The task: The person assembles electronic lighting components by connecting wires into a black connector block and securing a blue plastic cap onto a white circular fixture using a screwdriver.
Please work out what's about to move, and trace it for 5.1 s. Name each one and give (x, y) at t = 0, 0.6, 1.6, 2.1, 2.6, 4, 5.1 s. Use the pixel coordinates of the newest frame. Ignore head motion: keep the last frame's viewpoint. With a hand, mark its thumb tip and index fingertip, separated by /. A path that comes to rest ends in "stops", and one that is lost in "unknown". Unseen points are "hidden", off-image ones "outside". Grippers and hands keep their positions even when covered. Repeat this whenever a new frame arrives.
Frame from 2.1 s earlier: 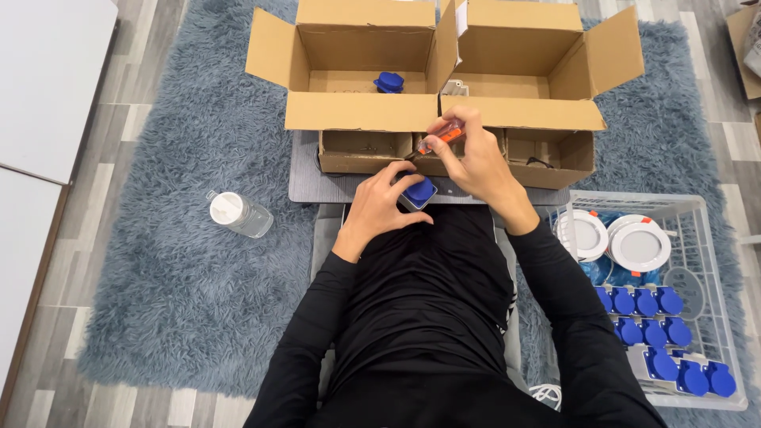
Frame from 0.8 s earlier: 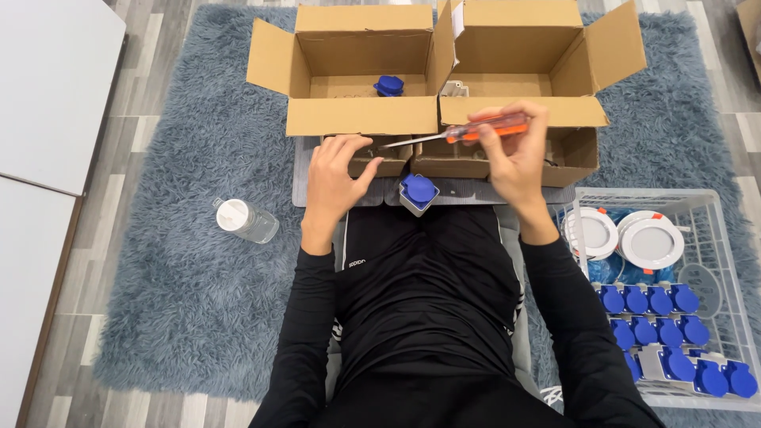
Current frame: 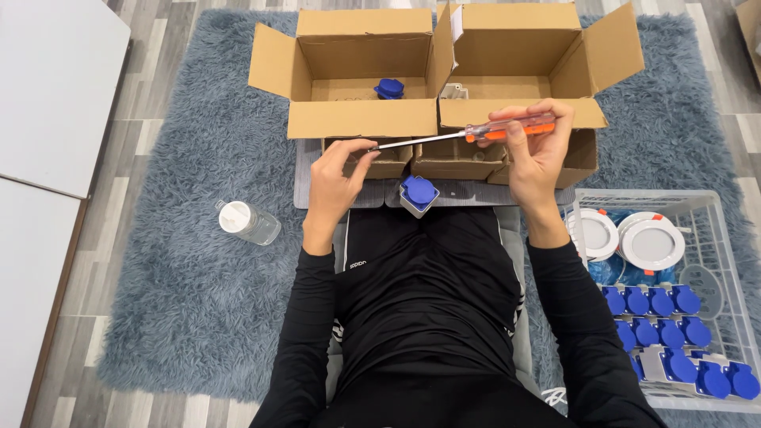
orange-handled screwdriver: (483, 132) (489, 136) (511, 142) (485, 139) (467, 139) (462, 141) (460, 141)
left hand: (375, 151)/(374, 146) (371, 156)/(361, 153) (434, 218)/(426, 178) (433, 213)/(426, 178) (436, 217)/(426, 180) stops
right hand: (516, 121)/(534, 112) (532, 124)/(550, 112) (514, 131)/(545, 82) (491, 130)/(519, 90) (474, 137)/(484, 94) (464, 145)/(451, 96) (446, 143)/(451, 100)

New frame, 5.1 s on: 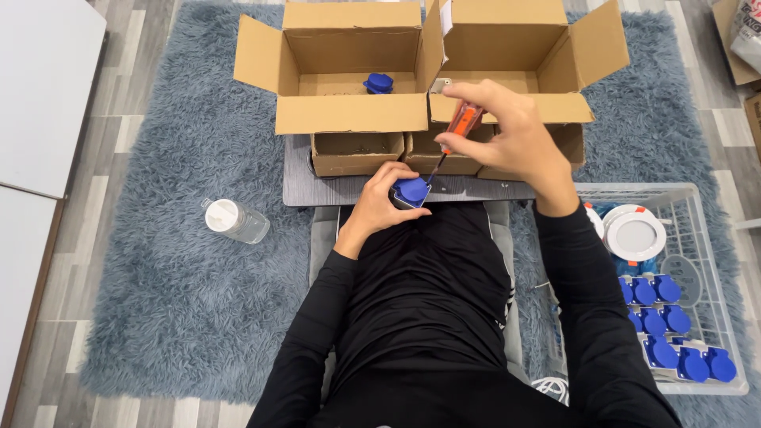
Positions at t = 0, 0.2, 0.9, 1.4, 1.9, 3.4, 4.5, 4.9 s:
right hand: (439, 136)/(445, 92) (432, 136)/(447, 87) (435, 139)/(441, 95) (447, 149)/(435, 99) (461, 147)/(440, 98) (449, 147)/(436, 99) (440, 142)/(437, 99) (449, 143)/(431, 94)

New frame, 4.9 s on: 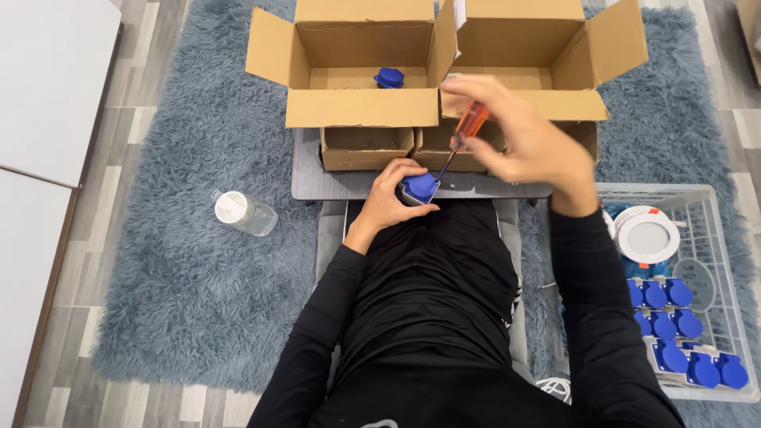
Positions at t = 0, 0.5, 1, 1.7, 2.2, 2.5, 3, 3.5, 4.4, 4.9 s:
orange-handled screwdriver: (464, 132) (466, 130) (464, 133) (482, 116) (423, 126) (422, 131) (458, 117) (485, 110) (491, 110) (493, 115)
left hand: (437, 209)/(425, 170) (437, 209)/(426, 170) (436, 209)/(425, 170) (434, 208)/(423, 168) (434, 198)/(424, 167) (431, 190)/(421, 164) (384, 146)/(372, 126) (380, 143)/(382, 136) (363, 136)/(358, 133) (361, 136)/(356, 133)
right hand: (460, 139)/(443, 88) (441, 125)/(456, 89) (446, 137)/(449, 94) (481, 116)/(507, 75) (412, 131)/(432, 112) (410, 134)/(427, 110) (466, 109)/(493, 75) (514, 95)/(543, 74) (541, 102)/(575, 78) (541, 108)/(577, 80)

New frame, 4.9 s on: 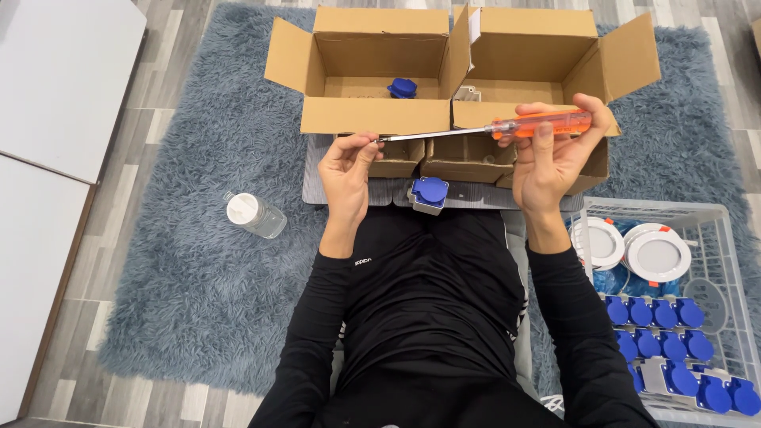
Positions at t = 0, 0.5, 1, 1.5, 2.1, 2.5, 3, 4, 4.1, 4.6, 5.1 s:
orange-handled screwdriver: (504, 128) (505, 130) (485, 152) (426, 168) (414, 156) (428, 158) (431, 164) (431, 162) (429, 153) (426, 156) (428, 163)
left hand: (373, 144)/(369, 141) (373, 145)/(367, 143) (430, 190)/(421, 157) (433, 184)/(428, 147) (427, 170)/(408, 131) (445, 165)/(430, 129) (426, 156)/(444, 127) (426, 151)/(443, 124) (437, 158)/(442, 124) (439, 161)/(440, 124) (423, 154)/(438, 124)
right hand: (552, 123)/(589, 97) (548, 129)/(585, 104) (483, 152)/(537, 102) (458, 178)/(468, 129) (427, 203)/(428, 190) stops

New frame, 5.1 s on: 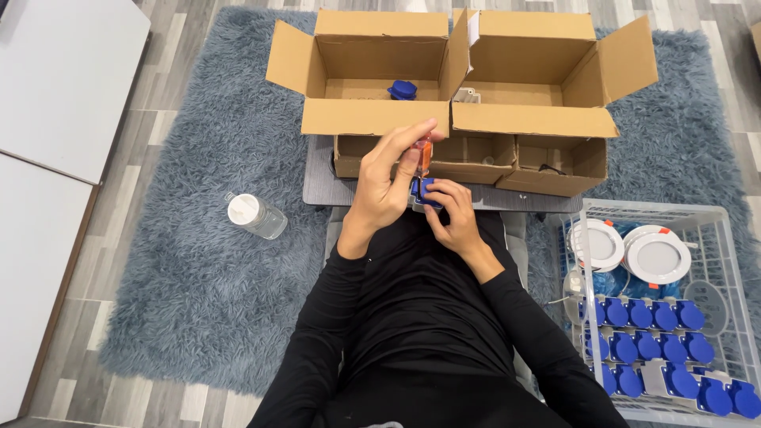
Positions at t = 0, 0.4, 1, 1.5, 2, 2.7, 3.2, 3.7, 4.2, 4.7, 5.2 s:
orange-handled screwdriver: (424, 159) (423, 158) (423, 157) (422, 157) (422, 148) (417, 148) (419, 148) (419, 150) (423, 149) (370, 137) (445, 179)
left hand: (420, 151)/(435, 122) (418, 152)/(433, 123) (414, 151)/(430, 119) (415, 150)/(430, 117) (427, 156)/(430, 119) (421, 153)/(425, 117) (428, 156)/(429, 119) (429, 157)/(427, 115) (436, 163)/(430, 111) (385, 147)/(330, 97) (441, 188)/(450, 156)
right hand: (425, 204)/(425, 194) (424, 205)/(424, 194) (424, 205)/(425, 195) (425, 204)/(425, 194) (425, 204)/(425, 195) (425, 204)/(425, 194) (424, 204)/(425, 194) (424, 204)/(424, 194) (424, 204)/(425, 194) (425, 203)/(425, 194) (438, 193)/(465, 144)

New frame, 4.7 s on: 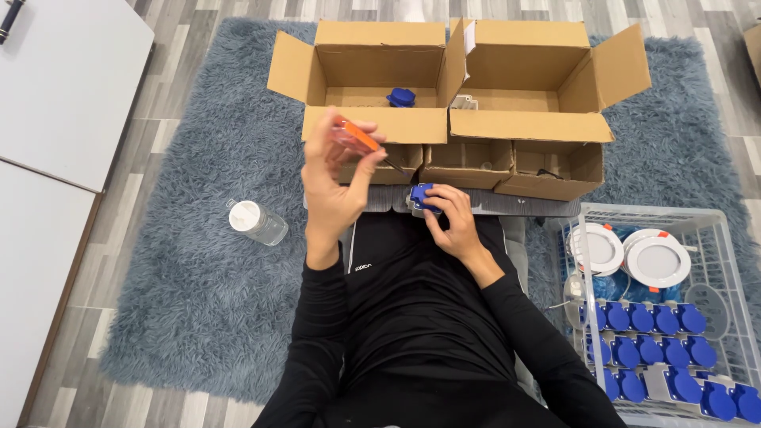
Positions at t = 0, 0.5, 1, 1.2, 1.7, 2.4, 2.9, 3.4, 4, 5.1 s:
orange-handled screwdriver: (369, 145) (443, 185) (434, 142) (414, 150) (424, 150) (433, 150) (425, 148) (453, 141) (491, 137) (517, 144)
left hand: (383, 154)/(330, 106) (439, 194)/(447, 163) (411, 183)/(407, 162) (429, 215)/(425, 199) (424, 195)/(422, 181) (379, 154)/(380, 141) (379, 156)/(384, 146) (388, 164)/(383, 144) (387, 153)/(393, 151) (414, 172)/(408, 162)
right hand: (424, 209)/(424, 201) (436, 199)/(462, 151) (452, 143)/(462, 121) (421, 149)/(426, 133) (420, 153)/(431, 130) (431, 151)/(436, 119) (427, 150)/(436, 131) (469, 140)/(485, 119) (526, 131)/(547, 110) (552, 139)/(587, 104)

